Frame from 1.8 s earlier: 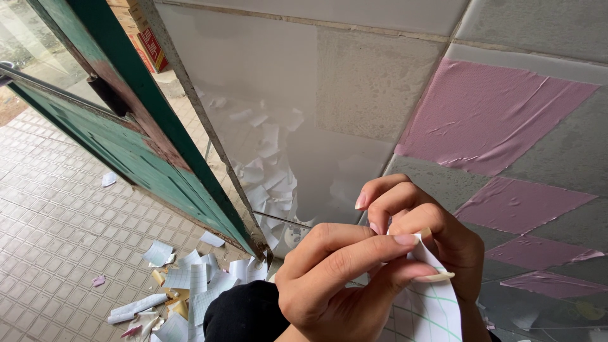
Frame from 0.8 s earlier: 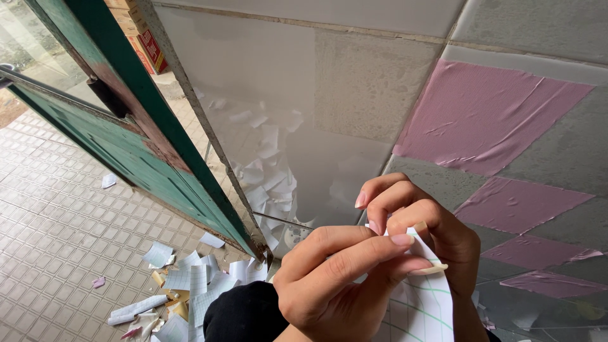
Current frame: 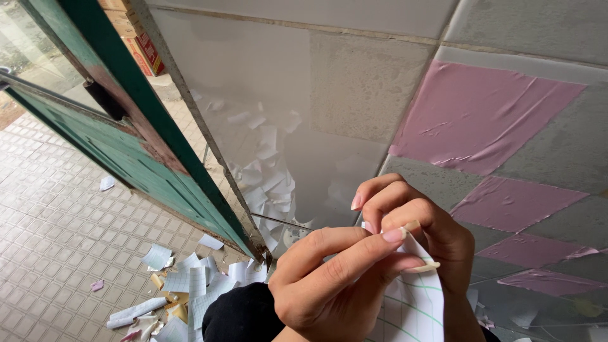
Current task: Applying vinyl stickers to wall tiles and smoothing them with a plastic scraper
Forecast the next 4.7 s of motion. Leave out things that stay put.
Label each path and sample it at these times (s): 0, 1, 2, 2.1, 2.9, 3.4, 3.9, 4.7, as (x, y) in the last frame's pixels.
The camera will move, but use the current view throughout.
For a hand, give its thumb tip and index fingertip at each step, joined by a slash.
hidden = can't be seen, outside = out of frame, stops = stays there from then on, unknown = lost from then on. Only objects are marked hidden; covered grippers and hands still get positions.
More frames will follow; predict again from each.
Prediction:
white grid-lined backing paper: (410, 294) (412, 284) (410, 284) (411, 284) (407, 282) stops
left hand: (422, 229)/(404, 228) (407, 234)/(393, 222) (405, 231)/(393, 223) (404, 232)/(394, 223) (404, 231)/(392, 221) (401, 230)/(391, 224) (402, 232)/(392, 224) (402, 232)/(389, 219)
right hand: (396, 230)/(388, 249) (397, 234)/(387, 240) (388, 226)/(386, 238) stops

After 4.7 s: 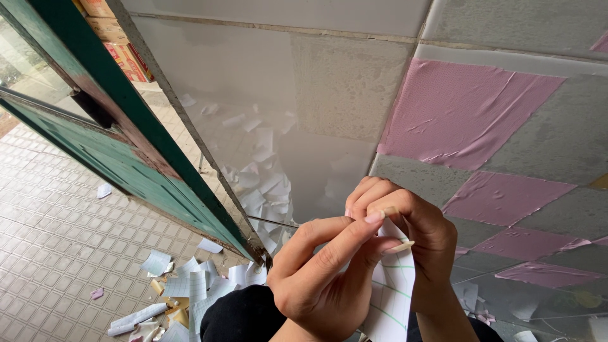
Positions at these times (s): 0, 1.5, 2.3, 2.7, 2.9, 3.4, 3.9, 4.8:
white grid-lined backing paper: (391, 281) (388, 282) (380, 276) (341, 271) (355, 263) (372, 265) (338, 209) (282, 172)
translucent vinyl sticker: hidden hidden hidden (321, 279) (333, 273) (359, 252) (357, 210) (373, 171)
left hand: (388, 230)/(374, 218) (386, 230)/(373, 216) (340, 199)/(345, 205) (343, 201)/(340, 207) (343, 202)/(341, 207) (324, 197)/(327, 204) (281, 183)/(287, 188) (186, 175)/(193, 174)
right hand: (373, 224)/(372, 233) (377, 236)/(375, 232) (365, 202)/(347, 224) (353, 212)/(354, 198) (359, 207)/(360, 198) (378, 199)/(379, 203) (412, 201)/(414, 204) (465, 174)/(466, 176)

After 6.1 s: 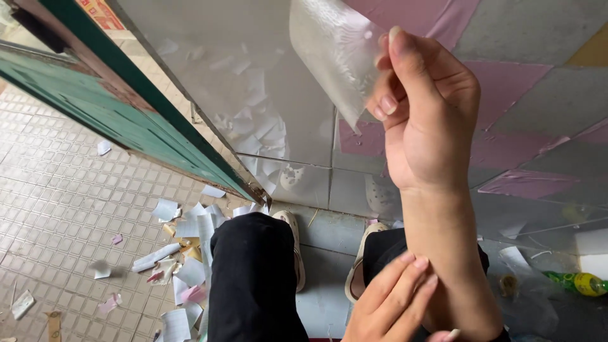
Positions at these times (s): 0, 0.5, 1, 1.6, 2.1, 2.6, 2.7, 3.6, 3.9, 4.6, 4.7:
translucent vinyl sticker: (337, 55) (330, 56) (296, 78) (250, 80) (211, 99) (165, 117) (176, 113) (220, 93) (221, 89) (218, 85) (219, 84)
left hand: (457, 330)/(436, 279) (420, 291)/(430, 277) (317, 210)/(345, 218) (185, 90)/(184, 84) (197, 142)/(207, 125) (142, 105)/(146, 111) (141, 94)/(146, 101) (188, 65)/(190, 68) (188, 61)/(191, 62) stops
right hand: (400, 40)/(387, 50) (386, 43)/(376, 59) (356, 64)/(348, 73) (328, 71)/(323, 75) (242, 134)/(249, 144) (237, 148)/(236, 113) (240, 138)/(240, 115) (245, 57)/(249, 63) (247, 50)/(253, 54) (243, 42)/(246, 53) (243, 43)/(246, 53)

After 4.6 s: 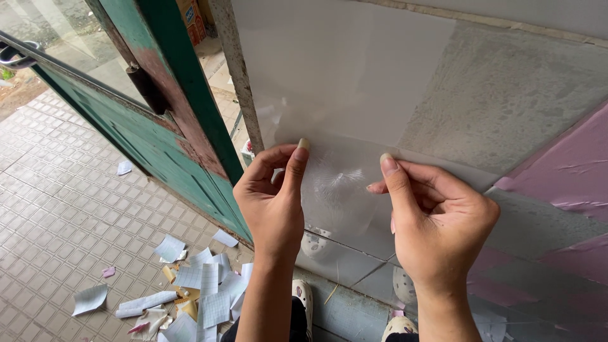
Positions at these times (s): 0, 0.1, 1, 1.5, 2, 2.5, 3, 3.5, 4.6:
left hand: (304, 150)/(302, 150) (304, 149)/(302, 150) (301, 149)/(300, 150) (301, 148)/(300, 151) (300, 148)/(300, 149) (301, 147)/(299, 149) (297, 145)/(299, 148) (296, 144)/(299, 148) (290, 141)/(293, 146)

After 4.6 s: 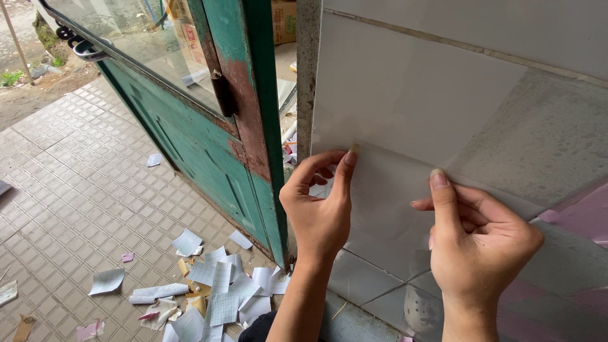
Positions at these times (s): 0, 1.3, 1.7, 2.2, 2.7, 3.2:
left hand: (350, 154)/(350, 159) (403, 150)/(345, 147) (432, 162)/(348, 133) (446, 166)/(355, 134) (454, 171)/(364, 134) (450, 176)/(361, 136)
right hand: (440, 170)/(432, 183) (443, 172)/(435, 183) (444, 179)/(435, 184) (431, 201)/(433, 198) (411, 222)/(408, 230) (411, 221)/(409, 228)

